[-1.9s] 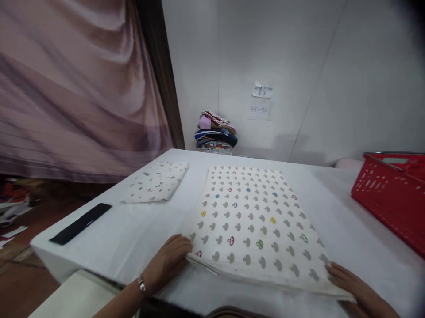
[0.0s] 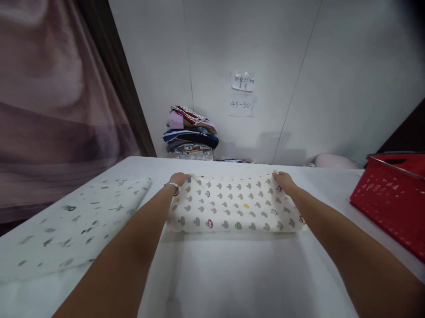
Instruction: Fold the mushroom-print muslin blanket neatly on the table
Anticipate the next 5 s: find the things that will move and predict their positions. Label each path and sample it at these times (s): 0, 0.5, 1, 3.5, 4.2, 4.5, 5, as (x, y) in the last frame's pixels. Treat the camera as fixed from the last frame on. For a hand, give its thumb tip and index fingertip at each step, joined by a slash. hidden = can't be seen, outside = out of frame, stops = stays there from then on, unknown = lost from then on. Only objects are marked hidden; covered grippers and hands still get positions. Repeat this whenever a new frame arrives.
mushroom-print muslin blanket: (234, 203) (230, 205) (230, 205) (280, 267) stops
left hand: (189, 178)/(190, 180) (191, 179)/(187, 178) (195, 178)/(191, 174) (229, 249)/(228, 245) (234, 258)/(232, 264) (230, 254)/(228, 256) (234, 256)/(233, 260)
right hand: (273, 175)/(272, 178) (269, 177)/(270, 180) (263, 179)/(264, 173) unknown

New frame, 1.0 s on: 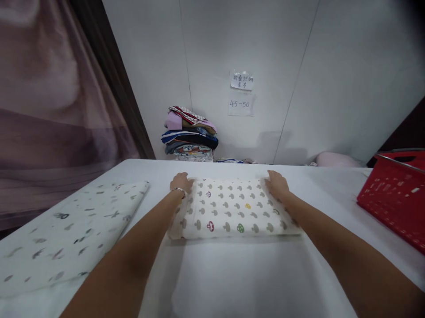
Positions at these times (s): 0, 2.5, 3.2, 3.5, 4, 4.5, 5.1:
mushroom-print muslin blanket: (232, 208) (294, 288) (291, 285) (289, 283) (291, 286) (292, 292) (290, 283)
left hand: (195, 181)/(190, 176) (232, 257)/(232, 253) (238, 268)/(237, 274) (234, 263)/(232, 265) (238, 265)/(237, 269) (238, 264)/(237, 267) (231, 258)/(229, 249)

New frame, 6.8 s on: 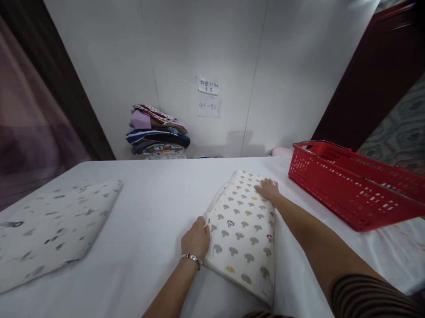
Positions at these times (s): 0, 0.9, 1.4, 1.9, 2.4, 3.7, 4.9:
right hand: (255, 186)/(259, 181) (234, 178)/(236, 175) unknown

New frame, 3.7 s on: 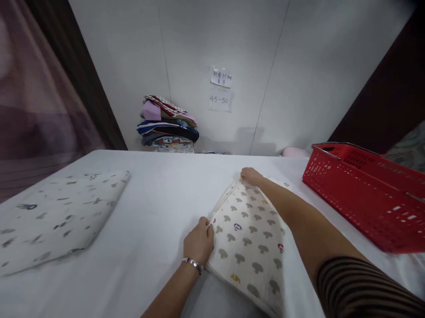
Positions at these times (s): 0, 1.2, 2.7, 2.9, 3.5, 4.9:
mushroom-print muslin blanket: (250, 228) (250, 230) (250, 228) (250, 229) (250, 228) (252, 219)
right hand: (244, 178)/(242, 180) (243, 178)/(239, 179) (244, 182)/(241, 183) (244, 179)/(241, 181) (242, 181)/(237, 179) (287, 202)/(294, 200)

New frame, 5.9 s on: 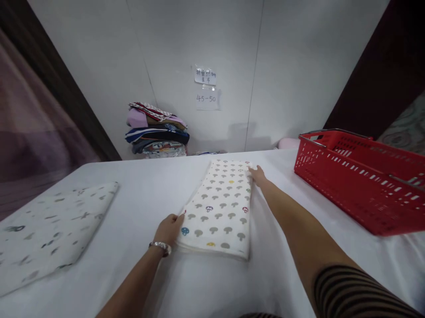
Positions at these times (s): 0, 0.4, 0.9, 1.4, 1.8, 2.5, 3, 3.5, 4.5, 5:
mushroom-print muslin blanket: (222, 201) (223, 201) (228, 212) (227, 217) (225, 219) (226, 215) (228, 215) (226, 211) (228, 216) (228, 216)
left hand: (182, 214)/(181, 224) (184, 214)/(183, 222) (194, 229)/(190, 235) (184, 262)/(193, 252) (185, 257)/(190, 251) (192, 241)/(189, 241) (194, 235)/(193, 235) (190, 241)/(190, 240) stops
right hand: (248, 168)/(256, 163) (240, 221)/(251, 207) (260, 247)/(261, 225) (258, 273)/(249, 262) (265, 275)/(253, 268) (246, 255)/(240, 248) (258, 226)/(257, 212) (238, 212)/(237, 199) (206, 198)/(202, 199) (206, 199)/(205, 201)

